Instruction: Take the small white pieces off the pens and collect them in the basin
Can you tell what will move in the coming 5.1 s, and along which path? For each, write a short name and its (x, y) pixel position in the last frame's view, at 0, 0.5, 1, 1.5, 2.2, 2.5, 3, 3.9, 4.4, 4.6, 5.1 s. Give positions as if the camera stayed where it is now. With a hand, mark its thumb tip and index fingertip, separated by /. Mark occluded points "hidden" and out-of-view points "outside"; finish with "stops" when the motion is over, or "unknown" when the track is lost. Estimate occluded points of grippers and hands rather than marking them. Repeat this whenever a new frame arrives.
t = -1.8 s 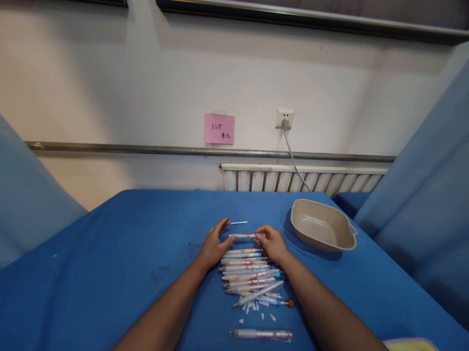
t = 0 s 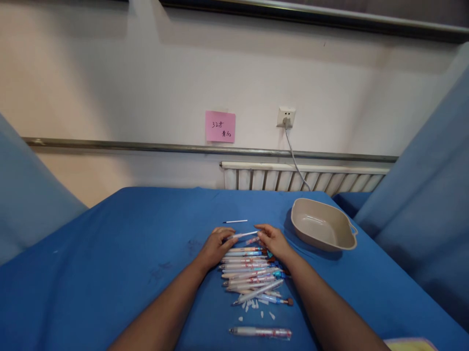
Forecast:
white pen with peach grip: (243, 250) (243, 250) (243, 250) (241, 249) (242, 242) (242, 239) (240, 238) (241, 238) (233, 233) (230, 232) (237, 241)
left hand: (237, 239)/(238, 240) (232, 238)/(233, 237) (223, 238)/(221, 237) (235, 241)/(238, 228) (237, 244)/(240, 244) (236, 239)/(238, 228) (236, 238)/(236, 229) (233, 233)/(237, 230) (231, 235)/(235, 236) (229, 235)/(230, 235) (233, 241)/(237, 233)
right hand: (258, 233)/(254, 230) (266, 228)/(264, 231) (262, 244)/(265, 234) (250, 247)/(250, 244) (251, 241)/(250, 244) (251, 239)/(250, 243) (250, 240)/(247, 241) (253, 239)/(251, 239) (261, 234)/(259, 234) (265, 233)/(262, 233) (255, 239)/(252, 239)

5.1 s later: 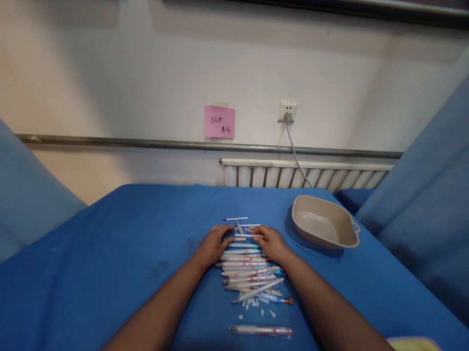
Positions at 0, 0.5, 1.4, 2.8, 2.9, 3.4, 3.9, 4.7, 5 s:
white pen with light blue grip: (243, 246) (243, 246) (241, 243) (237, 232) (239, 228) (233, 233) (237, 233) hidden hidden
right hand: (254, 237)/(251, 237) (255, 238)/(251, 237) (251, 245)/(252, 246) (262, 230)/(261, 230) (258, 235)/(256, 234) (262, 234)/(259, 233) (259, 242)/(258, 239) (253, 248)/(251, 241) (254, 245)/(247, 242)

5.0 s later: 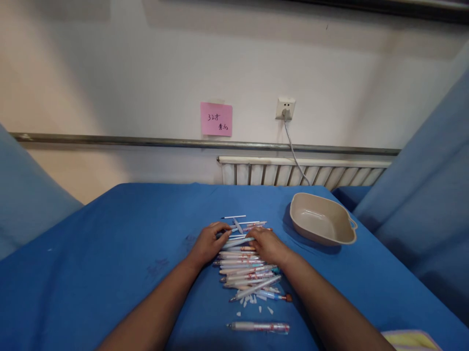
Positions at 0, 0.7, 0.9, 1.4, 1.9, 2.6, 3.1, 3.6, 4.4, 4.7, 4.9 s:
white pen with blue print: (240, 242) (238, 236) (239, 235) (233, 231) (235, 237) hidden hidden hidden hidden hidden hidden
white pen with orange print: hidden (242, 249) (242, 249) (242, 249) (242, 249) (242, 249) (242, 249) (240, 248) (241, 239) stops
left hand: (231, 233)/(234, 232) (235, 238)/(238, 226) (230, 231)/(234, 226) (229, 232)/(232, 231) (230, 236)/(234, 230) (235, 244)/(236, 243) (233, 241)/(234, 240) (233, 236)/(235, 235) (236, 239)/(236, 245) (235, 238)/(237, 232) (234, 236)/(236, 226)
right hand: (251, 243)/(245, 240) (250, 238)/(248, 239) (251, 238)/(248, 238) (256, 236)/(254, 237) (260, 236)/(255, 234) (252, 240)/(247, 239) (259, 236)/(255, 234) (254, 248)/(248, 245) (247, 242)/(244, 243) stops

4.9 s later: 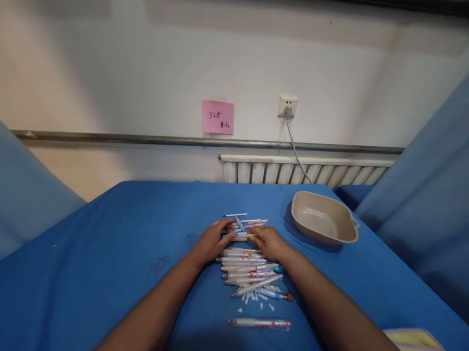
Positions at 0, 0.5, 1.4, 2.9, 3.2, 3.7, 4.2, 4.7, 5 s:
white pen with orange print: (242, 235) (239, 234) (235, 230) (232, 227) hidden hidden hidden hidden hidden
white patterned pen: (242, 251) (242, 251) (242, 251) (242, 251) (241, 248) (243, 238) (241, 235) (234, 230) (236, 233)
left hand: (235, 234)/(237, 224) (237, 237)/(239, 222) (232, 229)/(234, 227) (228, 227)/(228, 225) (229, 228)/(231, 226) (237, 239)/(239, 238) (234, 232)/(238, 231) (226, 226)/(231, 225) (232, 232)/(235, 234)
right hand: (250, 238)/(245, 238) (249, 237)/(245, 238) (250, 235)/(249, 235) (252, 243)/(251, 239) (253, 249)/(248, 247) (250, 242)/(247, 243) (250, 242)/(246, 242) (258, 235)/(255, 234) (258, 233)/(256, 231)

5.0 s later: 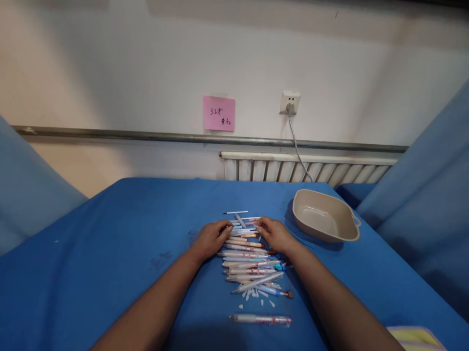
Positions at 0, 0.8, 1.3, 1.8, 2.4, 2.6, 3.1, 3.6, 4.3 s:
white pen with cream grip: (244, 248) (243, 247) (243, 234) (240, 233) (242, 234) (239, 236) (238, 238) stops
white pen with red print: hidden hidden (246, 249) (246, 249) (246, 249) (246, 249) (246, 249) (246, 249) (243, 236)
left hand: (233, 229)/(236, 231) (232, 228)/(235, 224) (236, 234)/(238, 231) (238, 235)/(241, 222) (235, 229)/(238, 223) (240, 239)/(241, 228) (236, 236)/(236, 235) (234, 233)/(235, 234) (239, 238)/(241, 234)
right hand: (258, 230)/(256, 228) (253, 242)/(252, 240) (253, 235)/(250, 237) (251, 235)/(249, 237) (256, 233)/(255, 234) (258, 233)/(256, 234) (267, 225)/(266, 227) (262, 232)/(261, 230) (255, 235)/(250, 238)

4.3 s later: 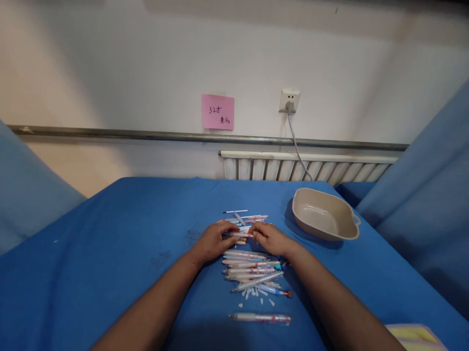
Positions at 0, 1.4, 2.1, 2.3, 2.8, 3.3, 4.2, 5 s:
left hand: (239, 238)/(240, 234) (234, 228)/(237, 231) (234, 231)/(236, 233) (227, 226)/(229, 224) (238, 238)/(239, 234) (220, 220)/(222, 220) (217, 224)/(219, 225) (227, 267)/(232, 262)
right hand: (254, 234)/(249, 237) (252, 236)/(253, 237) (256, 230)/(254, 230) (249, 236)/(248, 237) (257, 235)/(253, 232) (253, 193)/(251, 189) (251, 223)/(248, 225) (253, 267)/(248, 259)

